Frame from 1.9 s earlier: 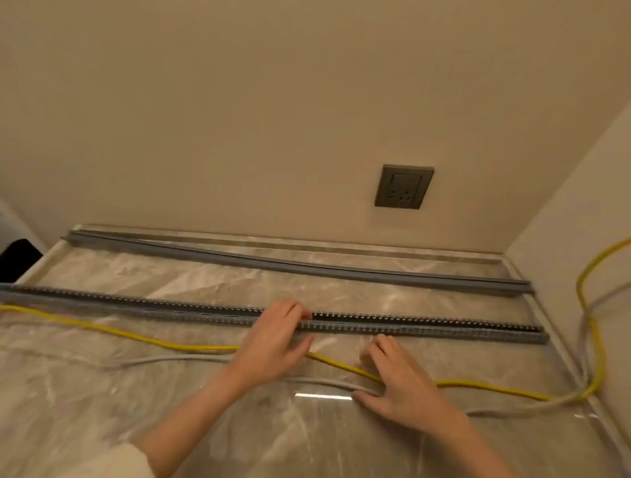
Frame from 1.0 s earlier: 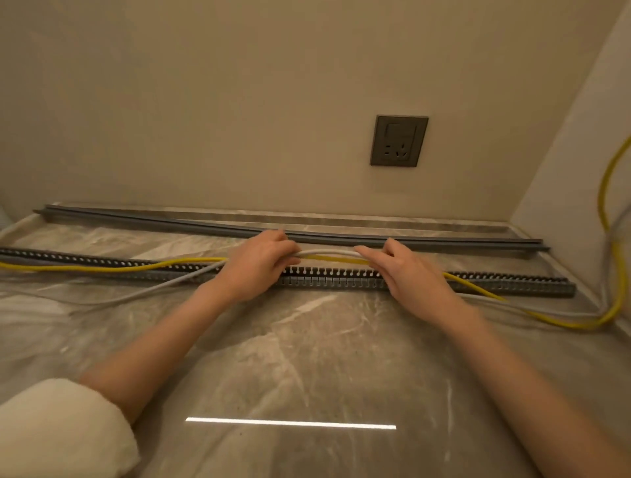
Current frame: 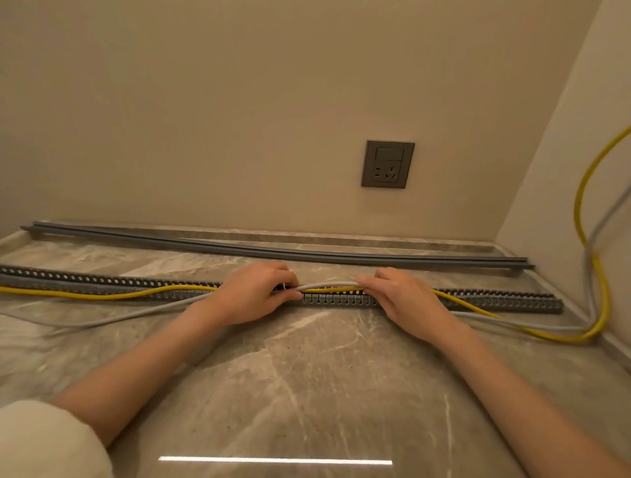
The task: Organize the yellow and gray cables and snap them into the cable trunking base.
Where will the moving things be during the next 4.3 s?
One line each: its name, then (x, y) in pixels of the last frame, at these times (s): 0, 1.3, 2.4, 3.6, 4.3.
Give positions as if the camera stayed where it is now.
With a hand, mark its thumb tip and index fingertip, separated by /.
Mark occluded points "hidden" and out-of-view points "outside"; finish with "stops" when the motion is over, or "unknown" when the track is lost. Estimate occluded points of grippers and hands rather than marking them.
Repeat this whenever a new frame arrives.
yellow and gray cables: (329, 287) (337, 304) (355, 307) (354, 311) (355, 313)
slotted gray trunking base: (304, 297) (314, 316) (286, 310) (276, 313) (277, 314)
left hand: (302, 290)/(300, 289) (313, 318)/(315, 300) (331, 314)/(341, 293) (319, 314)/(328, 314) (320, 315)/(334, 308)
right hand: (365, 288)/(352, 276) (355, 299)/(352, 303) (411, 302)/(398, 298) (497, 312)/(489, 304) (502, 313)/(487, 312)

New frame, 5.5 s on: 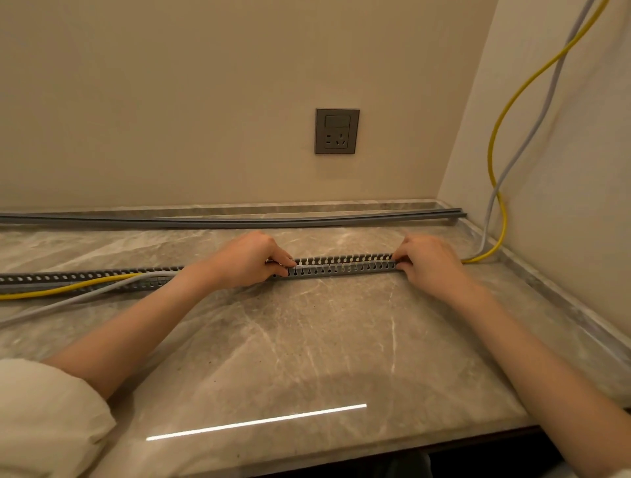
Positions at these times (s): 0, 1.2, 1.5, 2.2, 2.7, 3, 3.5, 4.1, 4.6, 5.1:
yellow and gray cables: (306, 267) (176, 274) (149, 274) (146, 278) (97, 277) (85, 277) (59, 283) (48, 288) outside outside
slotted gray trunking base: (242, 272) (179, 278) (166, 279) (154, 279) (136, 281) (126, 282) (120, 280) (108, 283) (99, 280) (74, 281)
left hand: (285, 270)/(296, 262) (140, 285)/(150, 271) (117, 289)/(127, 270) (110, 273)/(131, 275) (45, 286)/(54, 274) (41, 284)/(48, 275) (22, 281)/(36, 278) outside outside outside
right hand: (396, 259)/(390, 256) (202, 271)/(200, 260) (168, 273)/(165, 270) (166, 279)/(164, 269) (139, 280)/(164, 279) (112, 278)/(143, 273) (75, 290)/(85, 282) (88, 294)/(98, 286) (9, 301)/(3, 289) outside/(7, 285)

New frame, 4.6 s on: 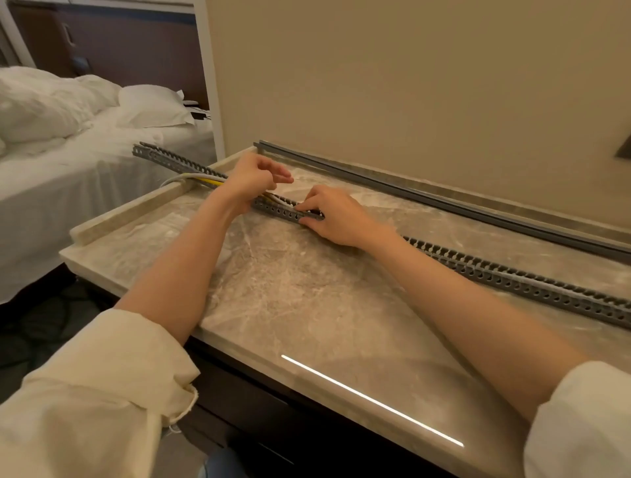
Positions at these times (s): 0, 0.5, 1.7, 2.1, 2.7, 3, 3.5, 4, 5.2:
yellow and gray cables: (279, 201) (249, 188) (228, 186) (225, 184) (216, 176) (209, 172) (201, 167) stops
slotted gray trunking base: (350, 227) (335, 220) (302, 216) (302, 216) (307, 215) (302, 213) (300, 212) stops
left hand: (266, 192)/(288, 182) (212, 183)/(217, 174) (152, 196)/(176, 192) (151, 194)/(152, 188) (146, 150)/(154, 149) (145, 148)/(151, 149) (158, 166)/(127, 156) (128, 157)/(120, 160) (129, 136)/(132, 135)
right hand: (299, 220)/(293, 209) (279, 200)/(298, 207) (241, 188)/(239, 181) (241, 187)/(240, 182) (247, 189)/(241, 190) (242, 194)/(241, 190) stops

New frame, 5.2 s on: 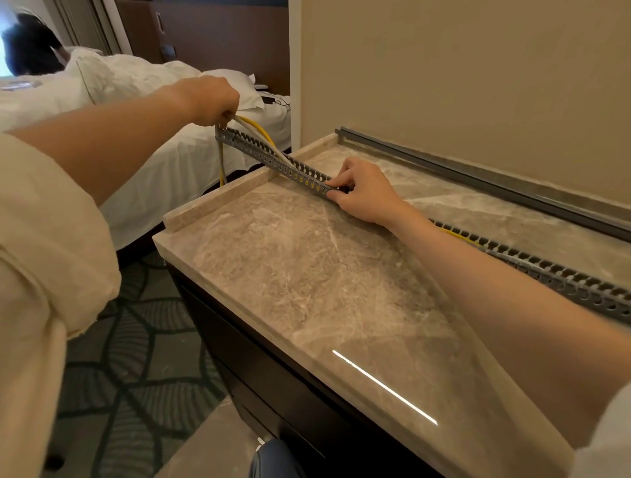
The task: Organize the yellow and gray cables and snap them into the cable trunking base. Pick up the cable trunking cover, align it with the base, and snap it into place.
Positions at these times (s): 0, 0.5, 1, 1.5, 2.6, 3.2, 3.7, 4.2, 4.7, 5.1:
yellow and gray cables: (279, 155) (287, 169) (300, 176) outside stops
slotted gray trunking base: (386, 212) (383, 216) (386, 214) (388, 214) outside stops
long gray trunking cover: (481, 186) (481, 186) (481, 186) (481, 186) (481, 186) outside outside outside outside outside
left hand: (218, 120)/(220, 119) (256, 143)/(242, 148) (255, 138)/(257, 139) (252, 123)/(254, 122) (423, 168)/(423, 159) (592, 229)/(612, 199) (584, 242)/(586, 232) (543, 181)/(570, 180) (508, 198)/(484, 197) (521, 239)/(457, 220)
right hand: (328, 189)/(321, 185) (327, 193)/(322, 176) (328, 190)/(317, 180) (329, 188)/(316, 169) (541, 220)/(536, 224) outside outside outside outside outside

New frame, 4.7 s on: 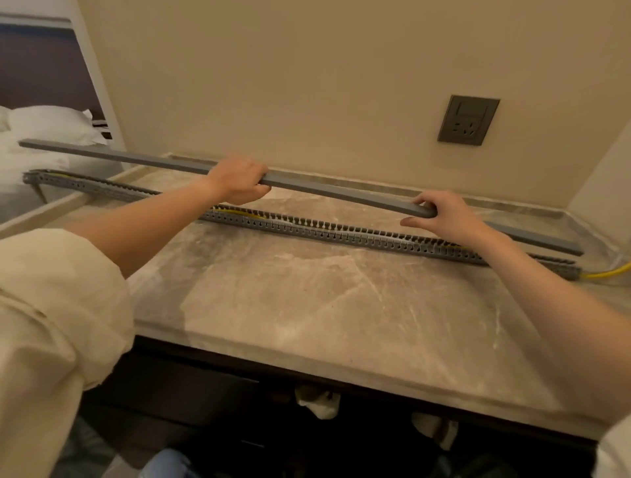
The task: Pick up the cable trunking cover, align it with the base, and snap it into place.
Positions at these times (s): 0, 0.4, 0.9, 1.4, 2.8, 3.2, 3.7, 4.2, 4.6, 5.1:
slotted gray trunking base: (306, 230) (306, 230) (306, 230) (306, 230) (306, 230) (306, 230) (306, 230) (386, 242) stops
long gray trunking cover: (320, 189) (317, 207) (301, 209) (309, 214) (365, 229) (367, 230) (372, 229) stops
left hand: (267, 183)/(253, 185) (273, 207)/(240, 204) (342, 238)/(334, 214) (438, 253)/(431, 236) (541, 267)/(521, 256) (541, 273)/(522, 257) (542, 268)/(519, 255) (545, 262)/(526, 250) (547, 265)/(523, 251) (530, 261)/(503, 251)
right hand: (400, 223)/(409, 213) (405, 233)/(410, 228) (414, 239)/(414, 227) (499, 254)/(494, 239) (574, 287)/(563, 265) (573, 286)/(560, 266) (558, 228)/(551, 263) (547, 230)/(553, 265) (559, 229)/(552, 269) (561, 257)/(555, 255)

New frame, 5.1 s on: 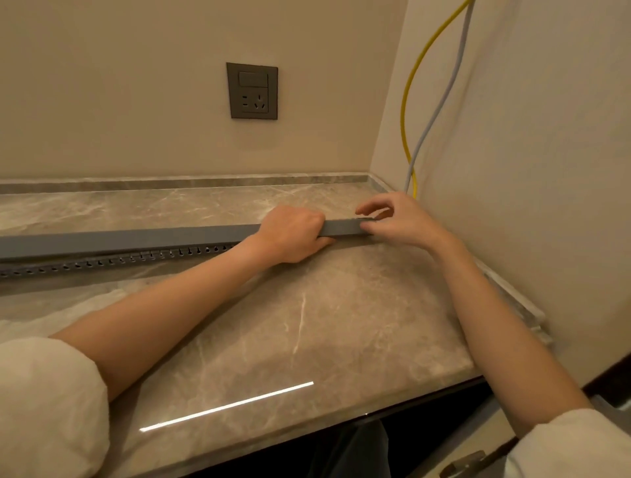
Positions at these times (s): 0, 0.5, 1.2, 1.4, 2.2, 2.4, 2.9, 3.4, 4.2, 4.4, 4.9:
slotted gray trunking base: (153, 256) (151, 255) (157, 260) (160, 257) (166, 258) (164, 257) (167, 267) (163, 271) (155, 264) (161, 263) (190, 257)
long gray trunking cover: (153, 239) (151, 235) (156, 241) (160, 239) (166, 238) (164, 238) (166, 246) (163, 248) (155, 244) (156, 244) (184, 238)
left hand: (335, 231)/(313, 228) (337, 235)/(311, 231) (339, 242)/(313, 233) (347, 243)/(313, 234) (355, 243)/(316, 241) (357, 242)/(319, 238) (362, 249)/(324, 243) (361, 252)/(323, 248) (355, 250)/(318, 245) (348, 254)/(319, 251) (322, 232)/(290, 257)
right hand: (360, 220)/(357, 219) (361, 233)/(353, 220) (366, 238)/(355, 222) (366, 238)/(355, 225) (369, 239)/(353, 234) (353, 213)/(356, 231) (333, 200)/(351, 235) (341, 206)/(357, 231) (346, 207)/(352, 240) (348, 201)/(353, 235) (347, 189)/(368, 223)

